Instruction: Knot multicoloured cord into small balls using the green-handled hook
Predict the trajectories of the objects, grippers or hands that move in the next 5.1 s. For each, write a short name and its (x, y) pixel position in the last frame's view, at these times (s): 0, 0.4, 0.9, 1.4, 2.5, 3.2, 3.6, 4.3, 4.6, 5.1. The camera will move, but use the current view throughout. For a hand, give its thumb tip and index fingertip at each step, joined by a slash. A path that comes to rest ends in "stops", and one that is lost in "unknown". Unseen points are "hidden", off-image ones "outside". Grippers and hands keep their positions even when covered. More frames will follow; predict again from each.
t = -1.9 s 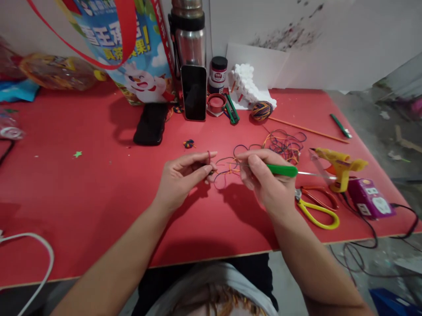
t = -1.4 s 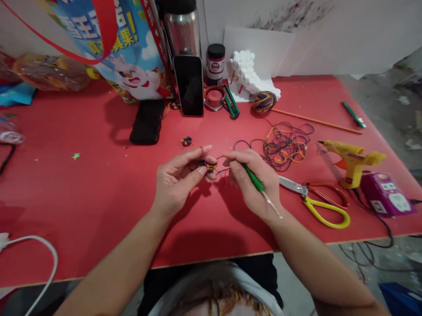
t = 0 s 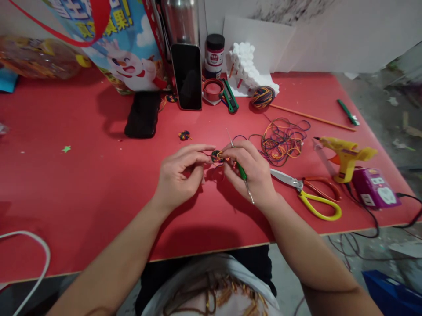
green-handled crochet hook: (241, 170) (241, 171) (239, 171) (258, 173) (252, 176) (252, 177) (242, 182) (233, 185) (232, 186) (226, 184)
multicoloured cord knot with trailing cord: (217, 156) (217, 157) (215, 160) (207, 153) (205, 152) (207, 155) (209, 154) (208, 155) (210, 156) (211, 158)
left hand: (204, 166)/(214, 167) (206, 159)/(216, 157) (221, 166)/(218, 153) (209, 157)/(213, 148) (209, 161)/(213, 144) (212, 162)/(217, 148) (209, 158)/(208, 149) (211, 155)/(205, 142) (209, 158)/(203, 141) (211, 158)/(206, 144)
right hand: (226, 163)/(219, 159) (226, 163)/(218, 160) (222, 164)/(215, 164) (241, 163)/(232, 154) (234, 162)/(223, 165) (235, 164)/(223, 164) (221, 175)/(212, 171) (216, 178)/(208, 171) (214, 176)/(206, 167) (210, 175)/(206, 166)

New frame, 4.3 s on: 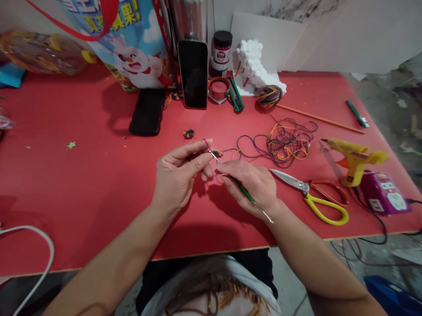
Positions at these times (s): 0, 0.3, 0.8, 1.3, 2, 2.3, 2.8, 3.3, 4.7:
green-handled crochet hook: (240, 186) (238, 187) (232, 185) (227, 183) (231, 182) (229, 183) (232, 182) (227, 183) (245, 178)
left hand: (218, 155)/(212, 141) (215, 158)/(210, 141) (218, 158)/(213, 144) (218, 156)/(209, 143) (215, 158)/(210, 141) (223, 158)/(212, 146) (219, 157)/(211, 142) (217, 156)/(209, 143) (209, 155)/(206, 140)
right hand: (222, 179)/(215, 172) (220, 177)/(213, 167) (216, 176)/(212, 166) (218, 173)/(211, 161) (218, 173)/(210, 163) (216, 173)/(211, 163) (220, 177)/(210, 165) (220, 175)/(209, 158) (230, 172)/(219, 163)

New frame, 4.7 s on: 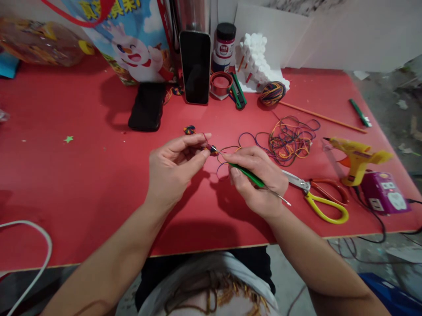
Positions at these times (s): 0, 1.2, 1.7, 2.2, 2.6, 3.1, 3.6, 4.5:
green-handled crochet hook: (248, 175) (258, 163) (251, 162) (247, 166) (241, 172) (245, 169) (246, 167) (242, 169)
multicoloured cord knot with trailing cord: (213, 151) (220, 158) (216, 151) (215, 151) (215, 149) (217, 144) (220, 152) (213, 149)
left hand: (211, 151)/(208, 136) (217, 159)/(220, 149) (217, 153)/(215, 141) (216, 151)/(209, 134) (218, 151)/(211, 138) (215, 150)/(215, 146) (218, 152)/(218, 149) (213, 148)/(209, 136)
right hand: (232, 168)/(222, 159) (243, 161)/(235, 156) (241, 156)/(232, 151) (235, 161)/(227, 151) (227, 169)/(220, 154) (232, 165)/(226, 151) (234, 160)/(225, 151) (231, 164)/(222, 154)

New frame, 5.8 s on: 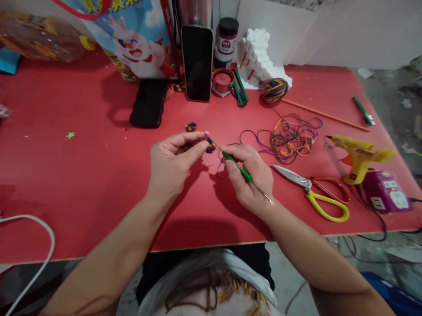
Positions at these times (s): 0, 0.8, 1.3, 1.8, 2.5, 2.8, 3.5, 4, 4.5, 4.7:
green-handled crochet hook: (237, 167) (241, 171) (244, 170) (246, 168) (250, 168) (257, 166) (253, 164) (245, 163) (235, 167) (231, 171)
multicoloured cord knot with trailing cord: (210, 147) (214, 146) (216, 148) (216, 149) (219, 155) (223, 156) (222, 153) (219, 150) (215, 149) (215, 149)
left hand: (209, 142)/(205, 133) (216, 147)/(212, 130) (217, 146)/(215, 133) (215, 146)/(213, 132) (219, 150)/(221, 138) (222, 154)/(215, 151) (222, 150)/(221, 140) (218, 150)/(216, 139) (217, 147)/(211, 136) (217, 146)/(211, 138)
right hand: (226, 164)/(218, 151) (228, 164)/(220, 154) (229, 164)/(223, 152) (233, 162)/(225, 151) (234, 161)/(228, 158) (240, 159)/(235, 154) (237, 157)/(232, 152) (231, 158)/(226, 151) (223, 163)/(215, 153) (221, 164)/(211, 151)

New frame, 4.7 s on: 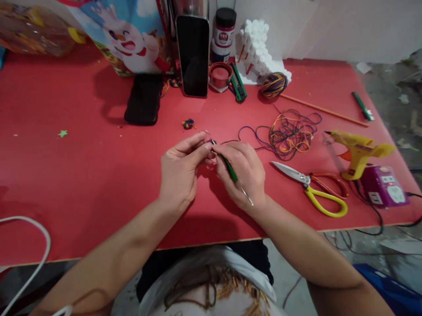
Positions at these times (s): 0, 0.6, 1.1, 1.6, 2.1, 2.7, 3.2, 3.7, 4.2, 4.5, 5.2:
green-handled crochet hook: (229, 169) (234, 164) (239, 165) (243, 166) (251, 162) (247, 151) (244, 154) (238, 160) (233, 162) (242, 156) (243, 153)
multicoloured cord knot with trailing cord: (212, 146) (210, 145) (206, 142) (202, 146) (202, 149) (216, 146) (212, 147) (211, 145) (213, 146) (219, 148) (219, 150)
left hand: (215, 143)/(208, 135) (211, 143)/(205, 132) (207, 140)/(202, 129) (205, 142)/(201, 131) (204, 145)/(202, 134) (215, 147)/(210, 134) (215, 145)/(211, 134) (214, 143)/(208, 130) (214, 143)/(208, 132) (218, 145)/(213, 141) (226, 155)/(218, 145)
right hand: (219, 162)/(209, 148) (221, 161)/(213, 148) (225, 161)/(213, 148) (226, 162)/(215, 153) (233, 160)/(221, 153) (235, 148)/(231, 136) (231, 151)/(224, 141) (225, 157)/(217, 145) (221, 160)/(213, 145) (228, 149)/(225, 139) (229, 147)/(226, 142)

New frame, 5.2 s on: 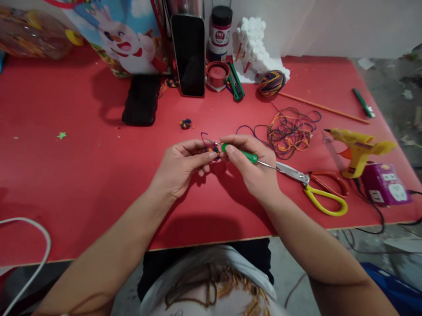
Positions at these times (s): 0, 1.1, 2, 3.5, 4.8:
green-handled crochet hook: (239, 153) (241, 148) (241, 148) (248, 151) (256, 147)
multicoloured cord knot with trailing cord: (216, 150) (218, 149) (213, 149) (220, 155) (224, 155)
left hand: (222, 154)/(215, 144) (217, 143)/(217, 145) (215, 148)/(211, 147) (222, 155)/(216, 147) (230, 168)/(226, 149)
right hand: (225, 147)/(222, 142) (234, 139)/(228, 138) (231, 141)/(224, 138) (218, 157)/(223, 150) (229, 143)/(229, 149)

